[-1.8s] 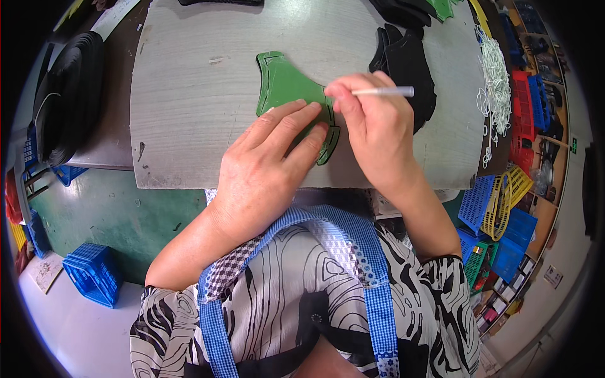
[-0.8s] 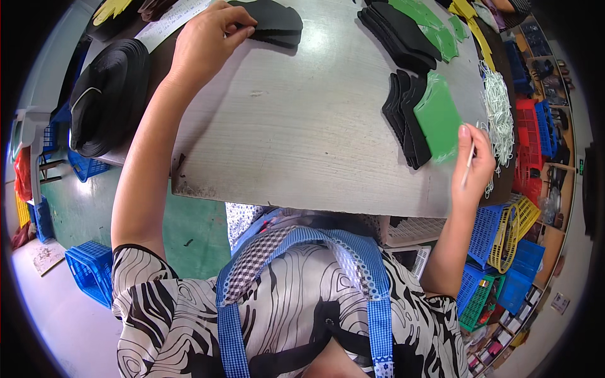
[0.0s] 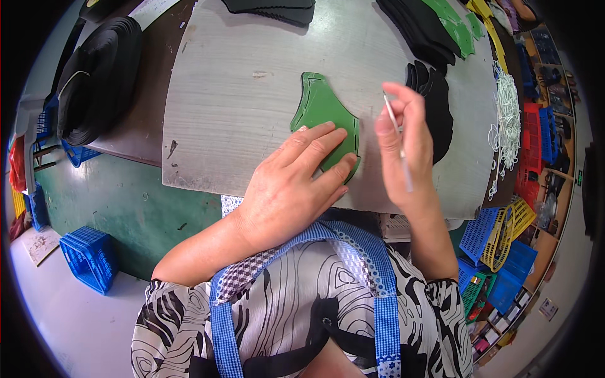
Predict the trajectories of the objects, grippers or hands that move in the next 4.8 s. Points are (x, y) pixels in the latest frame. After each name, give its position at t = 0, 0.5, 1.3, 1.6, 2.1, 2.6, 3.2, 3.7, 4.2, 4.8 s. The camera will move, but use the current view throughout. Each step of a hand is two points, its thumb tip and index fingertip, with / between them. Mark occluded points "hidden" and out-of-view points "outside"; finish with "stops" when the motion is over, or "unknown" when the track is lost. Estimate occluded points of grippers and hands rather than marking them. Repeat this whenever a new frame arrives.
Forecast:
green plastic template: (326, 121) (324, 119) (324, 119) (324, 119) (373, 115) (400, 118) (317, 110) stops
white marking pen: (398, 142) (339, 75) (405, 126) (379, 213) (427, 152) (460, 163) (405, 122) (321, 61) (399, 57) (394, 109)
black fabric piece: (269, 5) (269, 5) (269, 5) (269, 5) (269, 5) (327, 120) hidden hidden hidden hidden
left hand: (339, 189)/(352, 159) (337, 187)/(351, 161) (327, 176)/(348, 155) (324, 174)/(339, 154) (304, 64)/(321, 32) (289, 144)/(306, 139) (339, 181)/(346, 147) (336, 180)/(346, 150) (324, 167)/(341, 146) (325, 169)/(338, 142)
right hand: (370, 113)/(382, 99) (307, 88)/(311, 94) (365, 120)/(369, 121) (343, 188)/(351, 188) (398, 117)/(407, 107) (435, 121)/(433, 116) (374, 92)/(382, 73) (294, 81)/(299, 81) (359, 53)/(353, 59) (356, 104)/(358, 105)

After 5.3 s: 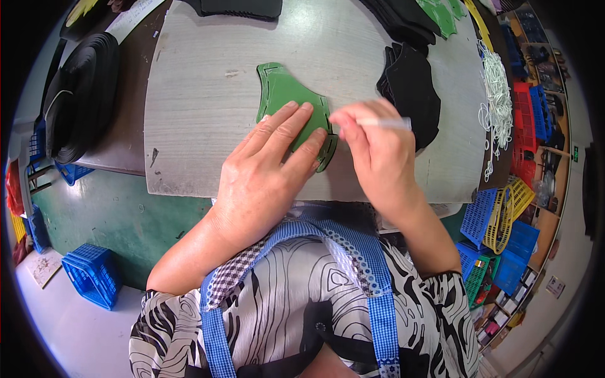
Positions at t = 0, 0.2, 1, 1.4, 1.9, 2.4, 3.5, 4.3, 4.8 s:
green plastic template: (294, 104) (294, 104) (420, 89) (426, 93) (458, 74) (321, 111) (308, 111) (308, 111) (325, 122)
white marking pen: (376, 122) (361, 188) (458, 115) (463, 111) (505, 123) (382, 122) (309, 64) (395, 107) (421, 163)
black fabric piece: hidden hidden (406, 86) (409, 89) (425, 91) stops
black fabric piece: (234, 6) (234, 6) (234, 6) (234, 6) outside (284, 97) hidden hidden hidden
left hand: (305, 164)/(320, 131) (305, 162)/(323, 132) (373, 154)/(389, 135) (383, 139)/(401, 125) (202, 13)/(211, 2) (338, 181)/(351, 146) (334, 177)/(342, 151) (327, 167)/(338, 145) (319, 149)/(333, 108)
right hand: (336, 120)/(341, 120) (329, 170)/(336, 167) (448, 90)/(449, 93) (451, 93)/(451, 93) (494, 82)/(489, 75) (348, 103)/(351, 100) (279, 81)/(294, 88) (354, 104)/(358, 107) (361, 140)/(362, 127)

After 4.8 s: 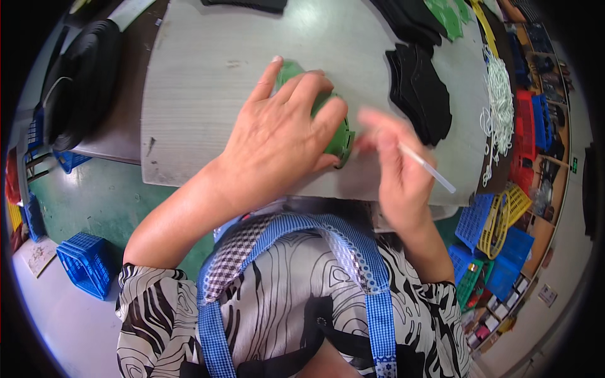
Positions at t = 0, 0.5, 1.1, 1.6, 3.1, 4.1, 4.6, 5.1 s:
green plastic template: (326, 118) (448, 105) (424, 91) (399, 93) (304, 108) (304, 108) (325, 140) (420, 97)
white marking pen: (421, 163) (474, 133) (480, 143) (462, 138) (317, 58) (365, 205) (357, 138) (472, 146)
black fabric piece: (246, 4) outside outside outside outside outside outside (307, 101)
left hand: (320, 145)/(335, 104) (227, 7)/outside outside (248, 60)/(270, 41) (328, 181)/(336, 149) (308, 168)/(328, 141) (309, 134)/(326, 83) (274, 169)/(291, 125)
right hand: (362, 137)/(364, 125) (470, 112)/(473, 109) (459, 94)/(458, 88) (434, 94)/(433, 89) (282, 72)/(290, 79) (332, 178)/(340, 175) (333, 115)/(344, 101) (454, 108)/(453, 103)

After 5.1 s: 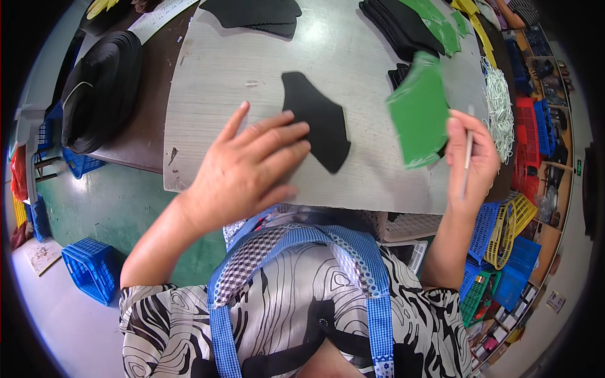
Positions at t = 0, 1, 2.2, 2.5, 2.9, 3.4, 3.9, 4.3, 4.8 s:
green plastic template: (420, 113) (308, 120) (308, 120) (337, 164) (450, 108) (320, 118) (314, 114) stops
white marking pen: (468, 156) (319, 81) (374, 203) (360, 143) (482, 143) (369, 148) (393, 93) (330, 52) (399, 112)
black fabric piece: (317, 120) hidden hidden hidden (430, 110) stops
black fabric piece: (251, 11) (251, 11) (251, 11) (251, 11) (256, 7) (291, 102) hidden hidden hidden
left hand: (287, 183)/(302, 142) (331, 182)/(344, 154) (320, 173)/(333, 149) (320, 166)/(338, 112) (228, 31)/(235, 21) (336, 187)/(342, 150) (334, 182)/(343, 152) (328, 176)/(342, 150) (322, 173)/(338, 149)
right hand: (450, 121)/(449, 117) (288, 103)/(296, 106) (335, 194)/(341, 189) (331, 136)/(342, 121) (469, 116)/(472, 116) (346, 126)/(352, 116) (357, 82)/(347, 88) (297, 71)/(302, 74) (367, 104)/(363, 110)

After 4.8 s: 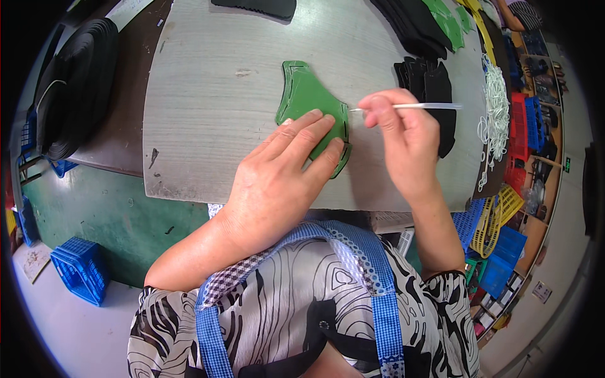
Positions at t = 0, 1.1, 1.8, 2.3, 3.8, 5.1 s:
green plastic template: (313, 106) (442, 97) (378, 119) (312, 106) (312, 106) (322, 122)
white marking pen: (406, 107) (475, 132) (440, 144) (387, 121) (385, 172) (394, 137)
black fabric piece: hidden (435, 146) (449, 102) (449, 102) (449, 102) hidden
black fabric piece: (255, 6) outside (323, 120) hidden hidden (443, 105)
left hand: (319, 169)/(337, 144) (226, 11)/outside (282, 150)/(297, 141) (328, 184)/(341, 146) (314, 168)/(336, 141) (314, 179)/(334, 148)
right hand: (373, 96)/(367, 102) (462, 103)/(462, 100) (409, 115)/(409, 108) (361, 99)/(369, 85) (346, 155)/(355, 153) (353, 117)/(354, 107)

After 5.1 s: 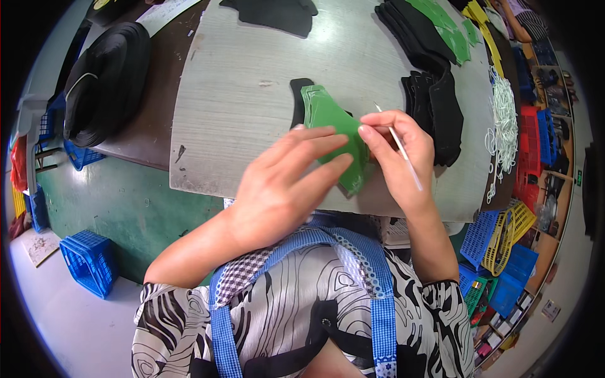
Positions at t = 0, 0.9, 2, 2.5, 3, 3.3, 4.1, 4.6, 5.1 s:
green plastic template: (335, 132) (322, 117) (322, 117) (322, 117) (343, 157) (456, 114) (326, 119) (316, 112) (316, 112)
white marking pen: (400, 146) (396, 86) (356, 64) (396, 167) (373, 148) (476, 140) (394, 119) (365, 90) (347, 70)
black fabric piece: (299, 99) hidden hidden hidden hidden (435, 113) (442, 111) stops
left hand: (325, 183)/(343, 154) (331, 170)/(351, 148) (330, 172)/(351, 150) (330, 167)/(346, 145) (333, 160)/(350, 105) (281, 93)/(280, 31) (337, 173)/(350, 151) (334, 173)/(346, 153) (334, 170)/(352, 148)
right hand: (362, 127)/(363, 119) (368, 78)/(353, 91) (321, 72)/(327, 77) (362, 153)/(369, 151) (366, 119)/(367, 104) (472, 120)/(477, 112) (361, 108)/(373, 85) (329, 94)/(324, 105) (319, 72)/(322, 75)

